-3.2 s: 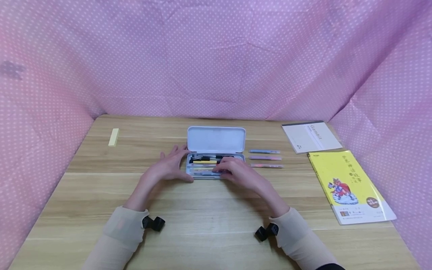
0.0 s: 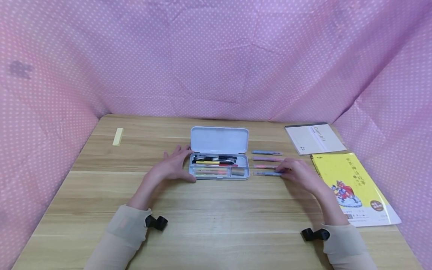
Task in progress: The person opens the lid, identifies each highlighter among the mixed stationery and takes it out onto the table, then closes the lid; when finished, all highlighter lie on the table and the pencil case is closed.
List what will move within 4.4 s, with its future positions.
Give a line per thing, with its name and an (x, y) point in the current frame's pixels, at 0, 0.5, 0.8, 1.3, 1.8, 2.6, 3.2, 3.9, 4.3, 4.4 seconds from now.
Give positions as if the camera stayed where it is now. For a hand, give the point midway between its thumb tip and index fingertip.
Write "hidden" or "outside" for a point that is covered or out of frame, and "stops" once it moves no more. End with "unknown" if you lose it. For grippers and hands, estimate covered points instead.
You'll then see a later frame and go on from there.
right hand: (279, 175) (279, 175) (280, 175) (278, 173) (255, 163) (217, 168) (218, 173) stops

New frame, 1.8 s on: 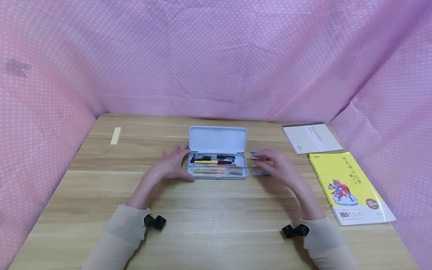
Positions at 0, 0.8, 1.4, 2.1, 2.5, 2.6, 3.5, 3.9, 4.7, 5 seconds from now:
right hand: (253, 162) (215, 167) (216, 172) stops

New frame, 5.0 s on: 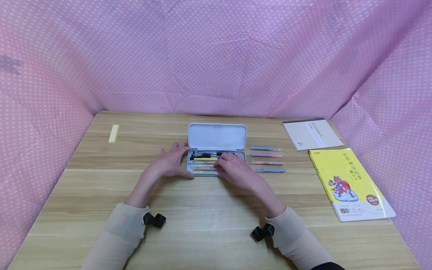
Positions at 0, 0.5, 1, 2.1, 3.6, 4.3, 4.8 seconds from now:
orange highlighter: (209, 169) (210, 169) (212, 170) (257, 173) (267, 176) stops
right hand: (214, 172) (213, 171) (215, 173) (267, 175) (276, 179) (276, 177) (251, 161)

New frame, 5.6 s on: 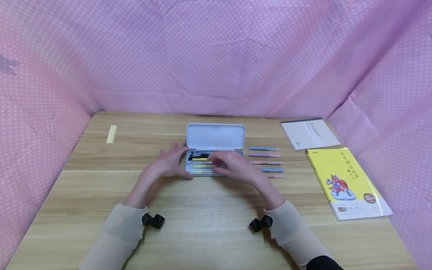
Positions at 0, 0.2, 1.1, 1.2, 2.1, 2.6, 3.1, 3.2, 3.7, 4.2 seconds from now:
yellow highlighter: (208, 170) (208, 170) (208, 170) (208, 170) (208, 171) (210, 170) (242, 170) (249, 172) (265, 180) (266, 183)
right hand: (208, 168) (209, 171) (209, 174) (209, 174) (209, 173) (213, 171) (250, 172) (256, 174) (272, 182) (272, 184)

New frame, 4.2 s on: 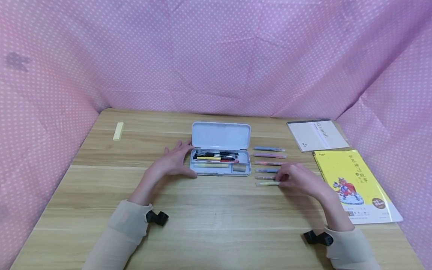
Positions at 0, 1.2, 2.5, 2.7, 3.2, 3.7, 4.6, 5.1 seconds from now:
right hand: (277, 185) (278, 185) (218, 162) (214, 165) (215, 168) (216, 171) stops

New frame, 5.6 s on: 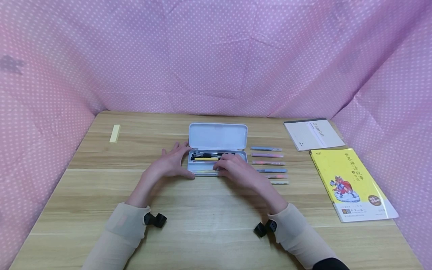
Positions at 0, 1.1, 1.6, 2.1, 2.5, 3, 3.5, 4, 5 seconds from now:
yellow highlighter: (210, 172) (263, 172) (269, 166) stops
right hand: (214, 172) (271, 173) (275, 167) (275, 167) (275, 167) (275, 167) (275, 168) (274, 166) (250, 126)

